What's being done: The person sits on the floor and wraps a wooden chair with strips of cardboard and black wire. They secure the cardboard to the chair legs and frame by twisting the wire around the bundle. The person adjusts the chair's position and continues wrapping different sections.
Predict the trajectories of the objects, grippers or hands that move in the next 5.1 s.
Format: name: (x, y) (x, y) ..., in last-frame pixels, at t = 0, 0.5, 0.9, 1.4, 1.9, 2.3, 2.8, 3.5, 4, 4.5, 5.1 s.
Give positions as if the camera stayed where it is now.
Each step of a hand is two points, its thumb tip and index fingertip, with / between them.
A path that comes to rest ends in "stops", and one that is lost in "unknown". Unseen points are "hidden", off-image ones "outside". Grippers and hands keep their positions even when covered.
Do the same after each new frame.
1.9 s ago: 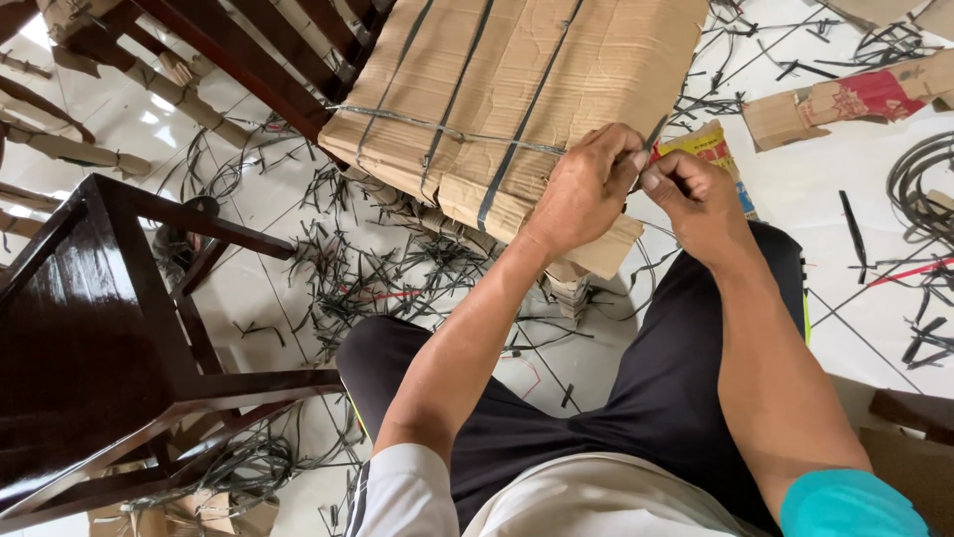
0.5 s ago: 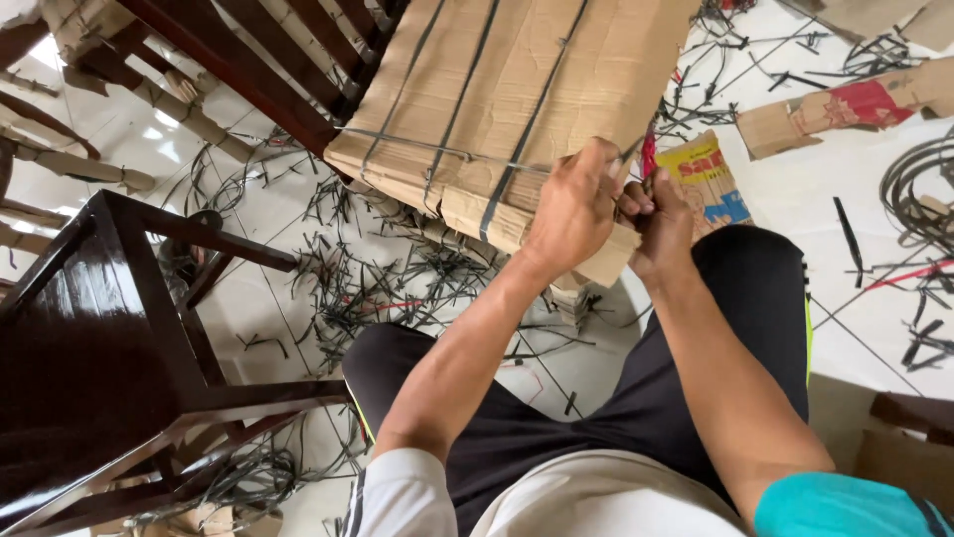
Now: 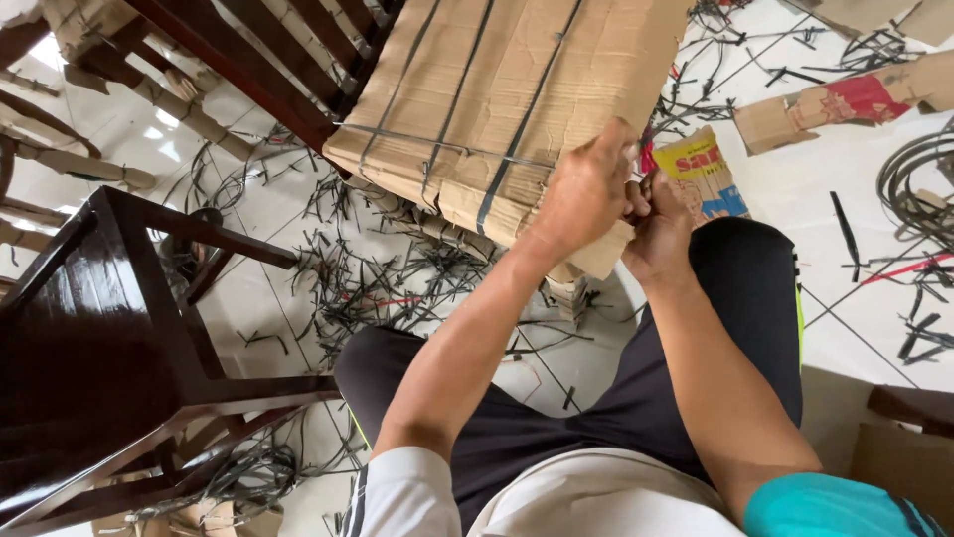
left hand: (634, 160)/(641, 150) (634, 159)/(648, 143) (629, 164)/(641, 141) (632, 170)/(632, 170) (623, 203)/(621, 191) (626, 189)/(623, 184) (628, 187)/(620, 185) (625, 193)/(616, 197) (626, 191)/(618, 190) (629, 190)/(621, 188) (619, 195)/(623, 180)
right hand: (663, 171)/(648, 199) (656, 161)/(645, 179) (628, 173)/(613, 195) (635, 165)/(618, 190) (655, 165)/(632, 187) (657, 164)/(644, 172) (690, 166)/(675, 168) (688, 137)/(688, 128) (654, 186)/(645, 170) (642, 175)/(638, 170) (638, 186)/(631, 174)

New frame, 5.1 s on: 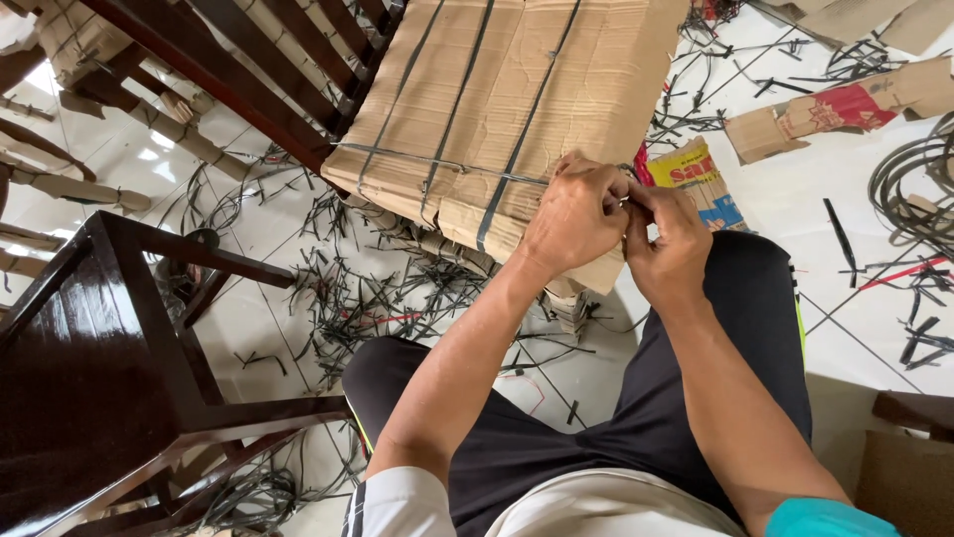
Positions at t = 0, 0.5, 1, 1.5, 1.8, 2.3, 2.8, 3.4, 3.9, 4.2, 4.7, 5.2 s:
wooden chair wrapped in cardboard: (495, 101) (495, 101) (495, 101) (495, 101) (495, 101) (495, 101) (495, 101) (495, 101) (493, 102) (493, 121) (467, 149) (436, 210)
black tying strap: (499, 173) (500, 173) (498, 177) (502, 175) (499, 178) (502, 179) (503, 175) (494, 180) (492, 177) (495, 181) (452, 187) (388, 245)
left hand: (618, 209)/(621, 194) (609, 206)/(619, 165) (610, 218)/(606, 206) (602, 203)/(598, 201) (587, 206)/(585, 206) (605, 197)/(605, 201) (598, 185)/(595, 196) (627, 206)/(624, 208) (600, 218)/(596, 197) (591, 267)/(565, 226) (544, 267)/(525, 238) (408, 279)/(322, 257)
right hand: (637, 200)/(630, 188) (632, 203)/(629, 203) (628, 201)/(622, 207) (622, 201)/(621, 211) (626, 206)/(627, 225) (667, 183)/(650, 209) (654, 167)/(642, 201) (709, 171)/(679, 203) (660, 170)/(647, 210) (617, 217)/(615, 226) (556, 243)/(569, 232) (602, 161)/(605, 139)

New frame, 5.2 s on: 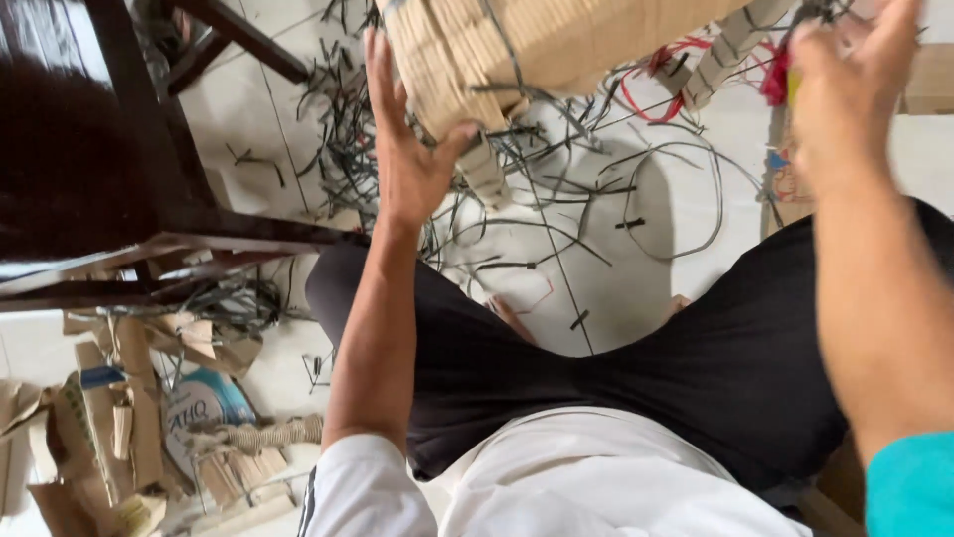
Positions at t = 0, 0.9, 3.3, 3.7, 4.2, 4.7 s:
wooden chair wrapped in cardboard: (544, 33) (458, 77) outside outside stops
tangled bunch of black straps: (574, 167) (546, 194) (426, 172) (505, 175) (528, 154) (554, 176)
left hand: (478, 123)/(378, 48) (420, 96)/(374, 53) (418, 215)/(428, 219) (519, 186)/(511, 206) (518, 140)/(529, 150) (552, 200)/(555, 217)
right hand: (807, 36)/outside (550, 240)/(555, 241) (606, 37)/outside (589, 117)/(561, 112) (578, 192)/(582, 205) (664, 177)/(624, 176)

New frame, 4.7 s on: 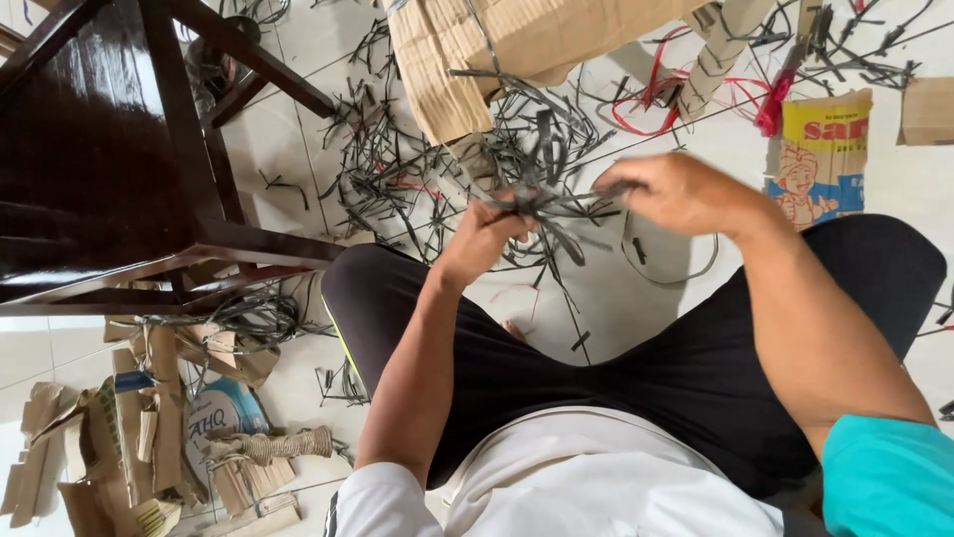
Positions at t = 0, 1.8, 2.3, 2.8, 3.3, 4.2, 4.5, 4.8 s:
tangled bunch of black straps: (540, 197) (491, 170) (518, 188) (535, 189) (490, 188) (523, 179) (534, 194) (542, 196)
left hand: (534, 218)/(538, 233) (424, 198)/(425, 209) (501, 220)/(501, 154) (516, 213)/(504, 179) (426, 208)/(430, 200) (505, 202)/(507, 228) (525, 190)/(551, 195) (542, 188)/(566, 189)

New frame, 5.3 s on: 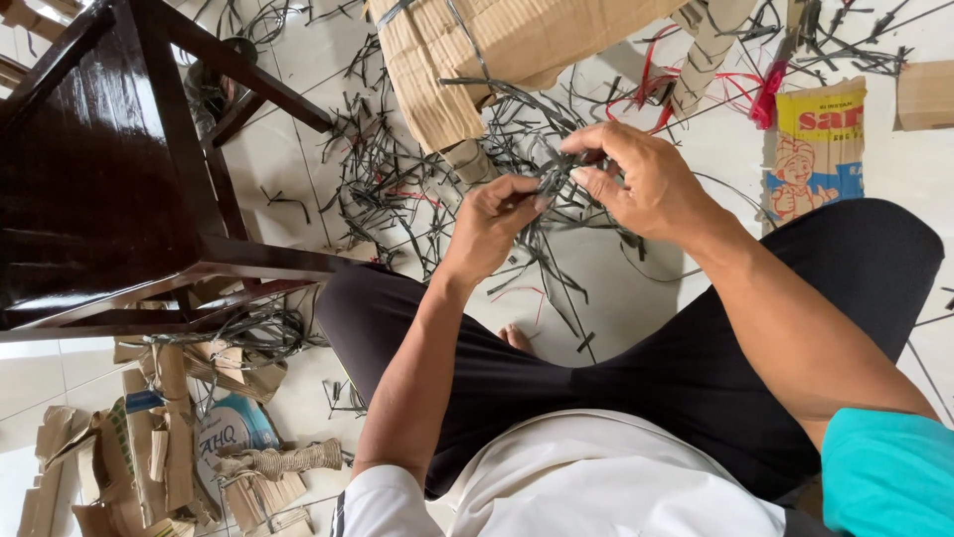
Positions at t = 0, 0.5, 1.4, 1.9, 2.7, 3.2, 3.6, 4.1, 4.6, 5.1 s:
tangled bunch of black straps: (549, 186) (541, 196) (520, 217) (528, 207) (523, 206) (540, 219) (517, 211) (505, 200) (517, 203) (511, 209)
left hand: (541, 201)/(549, 194) (542, 218)/(535, 210) (498, 219)/(507, 212) (511, 221)/(507, 205) (505, 231)/(514, 202) (524, 224)/(523, 213) (486, 223)/(482, 220) (472, 212)/(468, 208) (495, 210)/(494, 204) (504, 209)/(502, 203)
right hand: (579, 169)/(570, 153) (572, 192)/(566, 178) (562, 202)/(539, 198) (589, 158)/(568, 126) (569, 158)/(551, 142) (575, 147)/(585, 157) (752, 41)/(733, 48) (890, 13)/(859, 22) (579, 179)/(553, 157) (542, 207)/(541, 208)

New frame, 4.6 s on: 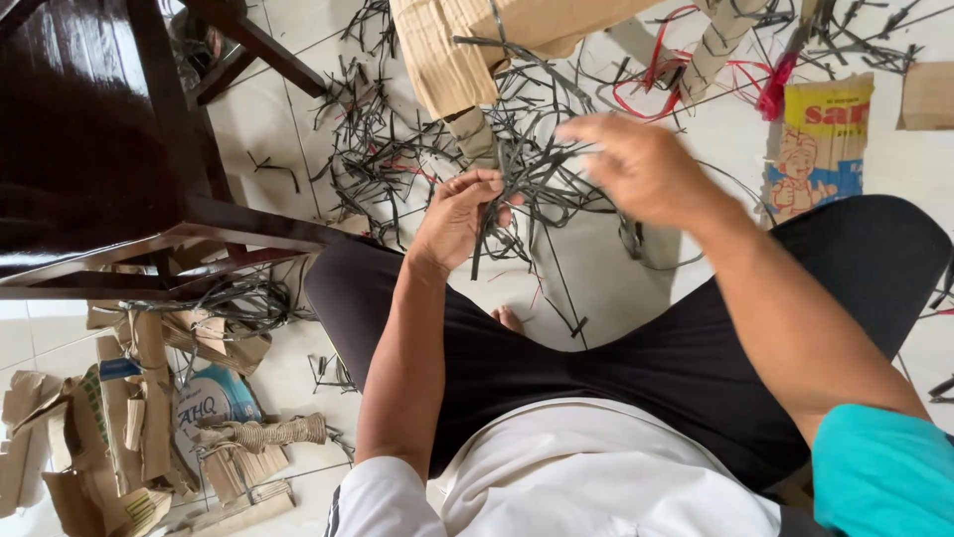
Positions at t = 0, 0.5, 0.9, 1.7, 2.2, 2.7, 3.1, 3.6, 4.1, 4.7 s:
tangled bunch of black straps: (525, 179) (519, 186) (525, 182) (513, 173) (508, 178) (590, 209) (563, 208) (554, 197) (551, 196) (545, 183)
left hand: (502, 185)/(501, 179) (511, 185)/(510, 179) (523, 184)/(518, 177) (477, 165)/(473, 173) (397, 190)/(407, 180) (559, 202)/(546, 147) (568, 209)/(568, 221) (534, 164)/(578, 173) (541, 162)/(554, 165) (550, 182)/(543, 176)
right hand: (594, 156)/(568, 131) (551, 185)/(550, 186) (541, 183)/(541, 178) (583, 138)/(574, 133) (827, 2)/outside (681, 128)/(670, 127) (858, 18)/(829, 15) (601, 175)/(588, 163) (579, 171)/(574, 168) (564, 167)/(552, 156)

